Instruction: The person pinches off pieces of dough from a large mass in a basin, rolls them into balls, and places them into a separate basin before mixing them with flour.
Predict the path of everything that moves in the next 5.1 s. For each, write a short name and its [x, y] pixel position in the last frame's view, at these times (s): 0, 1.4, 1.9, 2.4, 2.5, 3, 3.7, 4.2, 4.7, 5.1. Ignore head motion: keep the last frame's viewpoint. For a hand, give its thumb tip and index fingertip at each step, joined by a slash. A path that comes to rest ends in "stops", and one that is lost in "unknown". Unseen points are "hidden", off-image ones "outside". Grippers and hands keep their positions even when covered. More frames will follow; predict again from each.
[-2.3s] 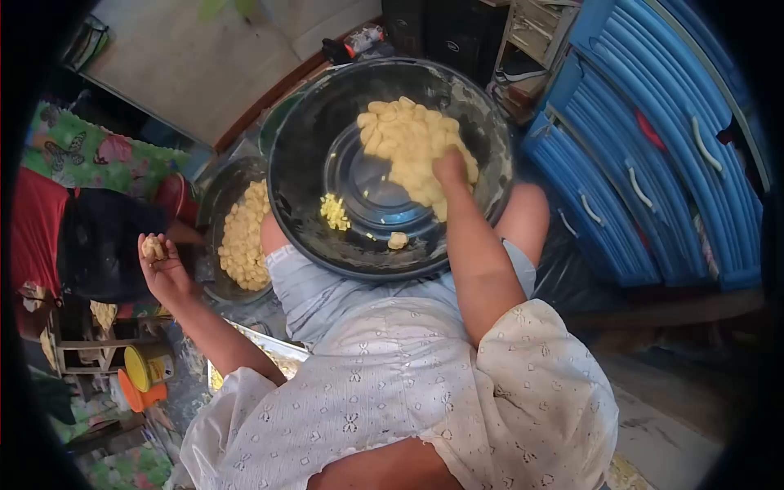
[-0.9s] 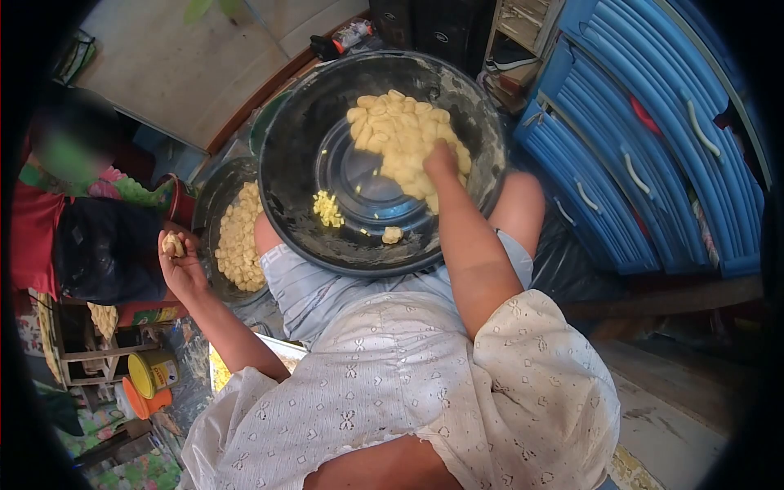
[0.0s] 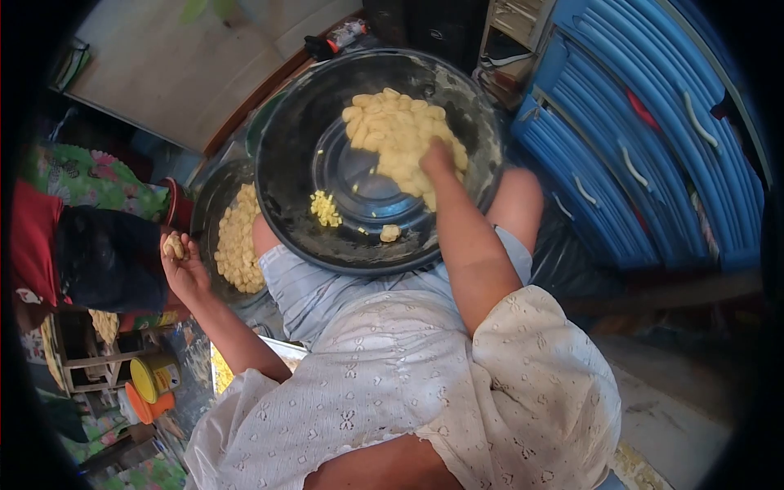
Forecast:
large black basin: [379, 162] [379, 162] [379, 162] [379, 162] [379, 162] [379, 162] [379, 162] [379, 162] [364, 167] [357, 169]
dough ball: [173, 247] [141, 260] [165, 272] [174, 261] [176, 259] [189, 252] [328, 211] [141, 285] [162, 340] [256, 359]
left hand: [166, 248]/[164, 235] [136, 268]/[133, 259] [146, 267]/[157, 262] [151, 259]/[165, 243] [154, 257]/[168, 241] [167, 245]/[178, 238] [334, 215]/[334, 199] [149, 278]/[139, 275] [168, 339]/[164, 336] [247, 358]/[249, 355]
right hand: [427, 158]/[432, 142] [437, 158]/[443, 143] [412, 170]/[413, 154] [410, 173]/[410, 156] [409, 173]/[409, 156] [407, 176]/[406, 158] [405, 185]/[404, 167] [407, 183]/[408, 166] [283, 251]/[270, 232] [288, 314]/[269, 303]

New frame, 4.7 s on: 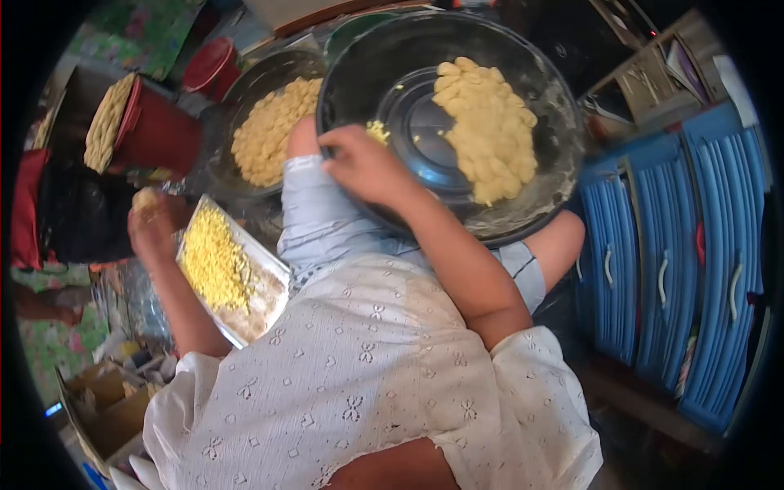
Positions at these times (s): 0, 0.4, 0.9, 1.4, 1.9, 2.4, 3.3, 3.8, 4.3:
dough ball: [146, 200] [231, 256] [198, 282] [127, 263] [78, 273] [73, 282] [63, 302] hidden hidden
left hand: [152, 202]/[150, 196] [223, 252]/[226, 249] [191, 274]/[195, 272] [129, 248]/[132, 247] [70, 271]/[78, 265] [75, 289]/[74, 293] [85, 292]/[80, 298] [84, 296]/[71, 292] [163, 154]/[161, 142]
right hand: [329, 168]/[325, 141] [293, 230]/[278, 210] [314, 195]/[308, 178] [366, 182]/[369, 170] [368, 185]/[369, 170] [367, 187]/[367, 172] [369, 186]/[370, 171] [370, 186]/[372, 172] [489, 145]/[492, 137]

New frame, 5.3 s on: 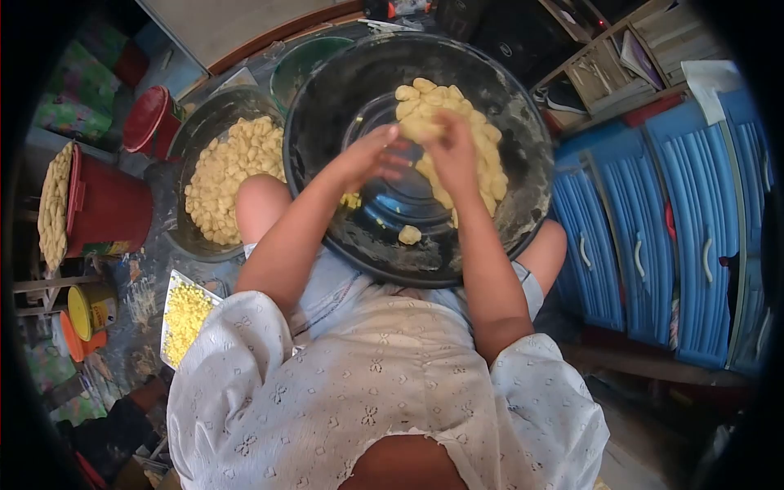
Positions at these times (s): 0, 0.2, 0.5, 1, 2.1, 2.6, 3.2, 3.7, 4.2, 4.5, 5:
dough ball: [418, 127] [372, 118] [362, 108] [365, 111] [356, 104] [362, 104] [383, 124] [405, 138] [415, 163] [428, 172] [240, 101]
left hand: [394, 129]/[406, 135] [376, 116]/[378, 108] [362, 108]/[363, 98] [361, 111]/[368, 96] [352, 106]/[359, 94] [358, 105]/[365, 92] [371, 120]/[378, 113] [398, 139]/[407, 126] [418, 160]/[421, 145] [398, 139]/[384, 116] [267, 87]/[252, 86]
right hand: [434, 136]/[437, 120] [404, 143]/[402, 135] [405, 162]/[403, 162] [400, 122]/[399, 115] [387, 192]/[387, 178] [387, 198]/[383, 192] [393, 183]/[390, 175] [417, 147]/[422, 132] [409, 179]/[413, 162] [435, 154]/[426, 160] [374, 100]/[367, 87]

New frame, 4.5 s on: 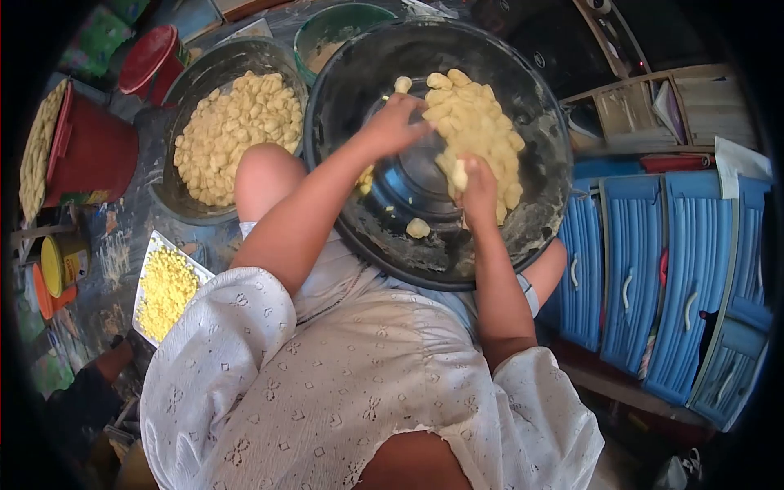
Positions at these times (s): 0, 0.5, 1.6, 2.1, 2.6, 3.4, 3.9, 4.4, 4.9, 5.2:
dough ball: [461, 174] [270, 52] hidden hidden hidden hidden hidden hidden hidden hidden
dough ball: [403, 85] [400, 84] [433, 90] [356, 45] [362, 43] [368, 56] [405, 67] [413, 110] [405, 102] [211, 72]
left hand: [436, 133]/[423, 103] [308, 43]/[287, 37] [422, 93]/[431, 87] [356, 44]/[364, 40] [357, 40]/[363, 40] [361, 49]/[367, 48] [404, 85]/[411, 59] [411, 110]/[420, 96] [391, 72]/[396, 88] [263, 45]/[285, 42]
right hand: [473, 158]/[460, 160] [410, 82]/[405, 66] [447, 100]/[450, 79] [422, 82]/[425, 74] [379, 108]/[382, 102] [388, 101]/[396, 95] [409, 94]/[417, 78] [411, 127]/[428, 94] [473, 137]/[471, 137] [422, 228]/[427, 213]

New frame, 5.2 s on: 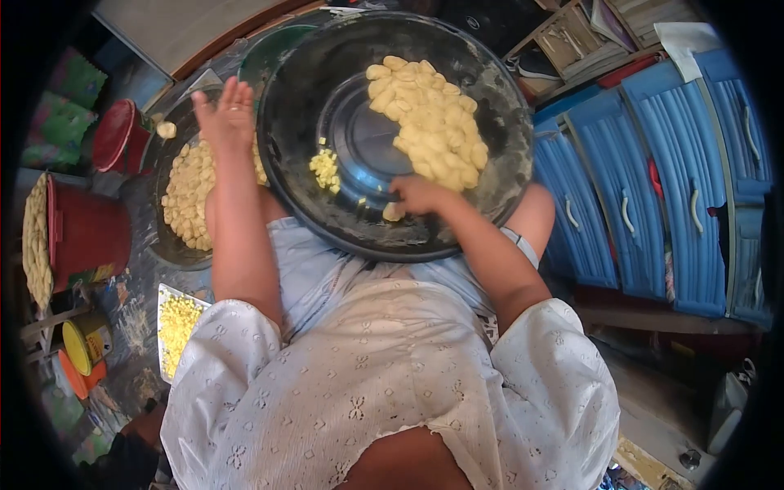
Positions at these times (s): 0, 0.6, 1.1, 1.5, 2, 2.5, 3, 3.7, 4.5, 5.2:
dough ball: [393, 212] [336, 107] [322, 95] [338, 96] [353, 96] [376, 150] [339, 114] hidden hidden hidden
left hand: [200, 93]/[220, 85] [335, 94]/[339, 93] [316, 93]/[320, 79] [332, 95]/[335, 81] [346, 96]/[352, 86] [387, 131]/[386, 100] [331, 99]/[341, 93] [294, 88]/[290, 79] [402, 146]/[406, 137] [417, 142]/[411, 130]
right hand: [396, 211]/[398, 196] [366, 193]/[357, 180] [381, 180]/[375, 175] [370, 152]/[371, 145] [354, 106]/[358, 96] [375, 152]/[377, 127] [424, 129]/[421, 111] [389, 169]/[390, 166] [469, 158]/[470, 151] [497, 141]/[499, 132]

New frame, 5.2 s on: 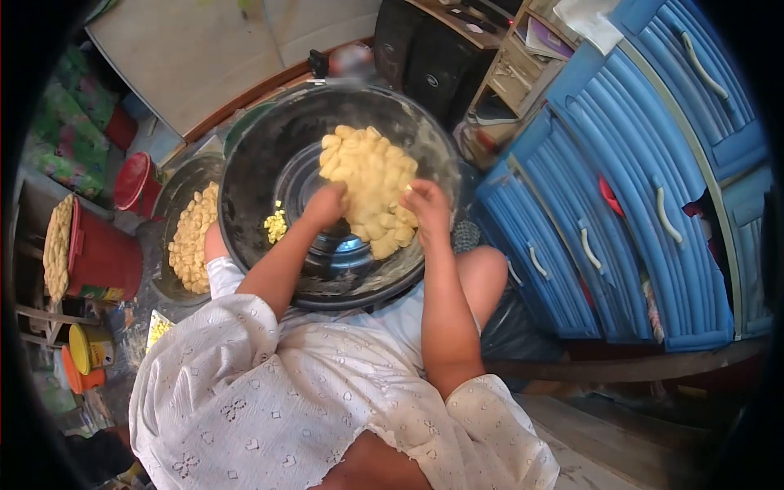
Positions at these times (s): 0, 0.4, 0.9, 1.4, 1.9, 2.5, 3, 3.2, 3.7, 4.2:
dough ball: hidden [345, 209] [331, 220] [341, 238] [162, 224] hidden hidden hidden hidden hidden
handful of flour: hidden hidden hidden hidden hidden hidden hidden hidden [237, 144] [172, 180]
left hand: [348, 203]/[342, 194] [350, 211]/[347, 199] [322, 205]/[330, 196] [352, 240]/[347, 215] [170, 211]/[166, 210] [257, 161]/[252, 152] [286, 183]/[292, 166] [291, 175]/[297, 168] [241, 134]/[249, 133] [169, 183]/[168, 176]
right hand: [405, 192]/[410, 184] [359, 201]/[360, 193] [322, 237]/[324, 216] [340, 220]/[348, 218] [320, 244]/[327, 228] [329, 220]/[335, 201] [334, 224]/[340, 206] [334, 221]/[338, 206] [269, 147]/[273, 126] [165, 168]/[164, 180]

